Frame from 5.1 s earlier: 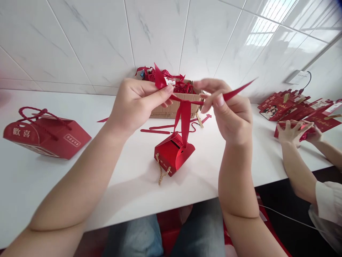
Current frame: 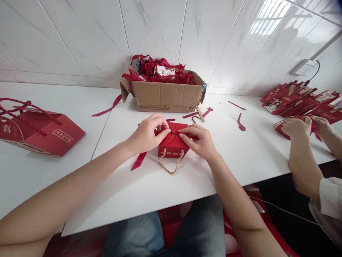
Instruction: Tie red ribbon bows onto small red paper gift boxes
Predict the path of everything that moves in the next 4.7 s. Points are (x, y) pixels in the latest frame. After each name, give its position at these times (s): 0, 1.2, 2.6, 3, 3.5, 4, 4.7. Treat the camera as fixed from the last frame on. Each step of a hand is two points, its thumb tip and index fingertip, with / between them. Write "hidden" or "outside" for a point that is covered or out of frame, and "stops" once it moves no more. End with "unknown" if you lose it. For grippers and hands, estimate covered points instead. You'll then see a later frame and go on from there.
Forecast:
red satin ribbon: (175, 132) (173, 131) (173, 132) (176, 132) (183, 133) (184, 134) (184, 136)
left hand: (169, 131)/(167, 133) (172, 137)/(175, 126) (163, 129)/(151, 133) (163, 124)/(161, 124) (178, 136)/(178, 135) (178, 134)/(177, 137) (174, 135)/(170, 139)
right hand: (181, 135)/(178, 134) (180, 136)/(177, 132) (183, 133)/(185, 137) (194, 124)/(195, 142) (196, 130)/(200, 139) (200, 130)/(203, 137) (201, 138)/(200, 141)

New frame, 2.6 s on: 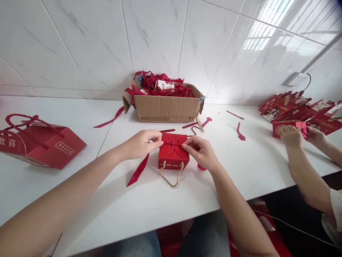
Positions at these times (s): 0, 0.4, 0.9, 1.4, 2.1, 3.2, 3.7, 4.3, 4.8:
small red gift box with gold cord handle: (174, 152) (174, 152) (176, 154) (179, 156) stops
red satin ribbon: (173, 144) (176, 144) (183, 145) (184, 146) (183, 149) (192, 144) (189, 144) (186, 144) (186, 143)
left hand: (163, 142)/(152, 146) (163, 137)/(161, 136) (178, 148)/(178, 147) (179, 147)/(178, 149) (174, 148)/(171, 152) (189, 139)/(192, 140) (185, 136)/(190, 138) (185, 137)/(187, 137) (183, 144)/(179, 143)
right hand: (183, 145)/(185, 149) (193, 136)/(195, 154) (195, 142)/(200, 151) (200, 143)/(203, 149) (200, 150)/(200, 154) (196, 146)/(191, 139) (186, 147)/(184, 144) (185, 145)/(185, 145) (187, 144)/(186, 144)

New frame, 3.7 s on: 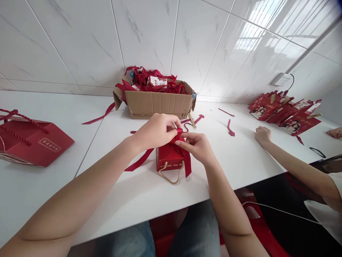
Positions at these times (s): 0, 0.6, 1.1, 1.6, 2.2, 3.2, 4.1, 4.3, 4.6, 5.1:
red satin ribbon: (179, 138) (176, 139) (177, 138) (176, 139) (176, 139) (172, 131) (174, 131) (175, 132) (173, 131) (172, 130)
left hand: (176, 131)/(180, 133) (176, 132)/(177, 132) (174, 139)/(170, 138) (169, 143)/(166, 146) (164, 139)/(162, 141) (174, 119)/(160, 128) (174, 135)/(171, 129) (175, 135)/(174, 127) (173, 134)/(171, 125) (173, 133)/(172, 123)
right hand: (176, 142)/(175, 139) (175, 140)/(176, 140) (178, 139)/(177, 139) (179, 140)/(182, 144) (176, 139)/(175, 139) (171, 129)/(172, 140) (174, 132)/(183, 132) (173, 133)/(179, 133) (173, 134)/(173, 132) (175, 137)/(173, 131)

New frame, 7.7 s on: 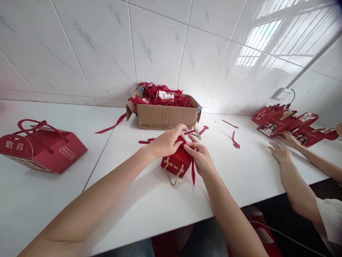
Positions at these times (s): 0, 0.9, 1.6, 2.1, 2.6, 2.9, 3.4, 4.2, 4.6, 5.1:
red satin ribbon: (182, 143) (181, 144) (181, 145) (183, 147) (181, 148) (180, 147) (178, 146) (177, 148) (179, 147) (177, 150)
left hand: (181, 142)/(187, 134) (177, 143)/(176, 147) (176, 144)/(174, 147) (178, 145)/(176, 147) (175, 145)/(174, 147) (175, 144)/(178, 144) (173, 144)/(178, 146) (176, 142)/(174, 144) (178, 147)/(178, 146) (176, 145)/(173, 147)
right hand: (184, 145)/(182, 146) (183, 147)/(178, 146) (190, 145)/(189, 137) (202, 136)/(196, 138) (187, 145)/(184, 143) (189, 146)/(182, 146) (190, 147)/(180, 143) (189, 150)/(179, 148) (190, 150)/(181, 148) (192, 152)/(180, 149)

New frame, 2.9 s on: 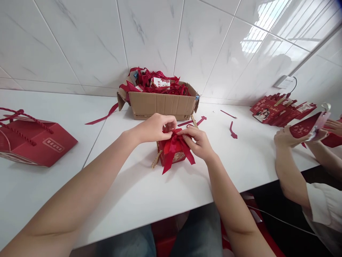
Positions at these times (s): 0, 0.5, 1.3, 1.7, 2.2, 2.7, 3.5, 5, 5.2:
left hand: (170, 134)/(173, 134) (168, 134)/(174, 136) (171, 132)/(168, 134) (173, 137)/(173, 137) (171, 135)/(168, 137) (173, 135)/(171, 137) (174, 138)/(170, 138) (168, 132)/(164, 136) (169, 131)/(166, 135)
right hand: (185, 135)/(177, 136) (186, 137)/(175, 133) (185, 141)/(174, 138) (186, 140)/(176, 138) (188, 142)/(175, 139) (184, 140)/(175, 139) (185, 141)/(175, 140) (185, 142)/(172, 140) (185, 139)/(174, 136)

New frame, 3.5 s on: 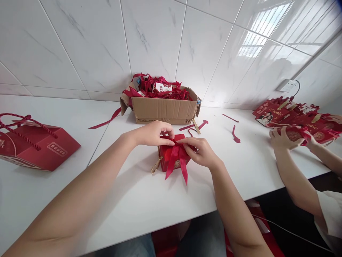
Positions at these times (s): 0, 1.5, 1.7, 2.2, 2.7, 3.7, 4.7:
left hand: (176, 143)/(172, 143) (170, 137)/(166, 140) (171, 136)/(168, 139) (171, 138)/(168, 138) (173, 140)/(174, 140) (172, 138)/(171, 140) (177, 138)/(170, 143)
right hand: (186, 145)/(177, 145) (186, 147)/(174, 145) (186, 144)/(176, 140) (187, 144)/(182, 133) (185, 146)/(177, 142) (187, 147)/(177, 147) (187, 146)/(178, 146)

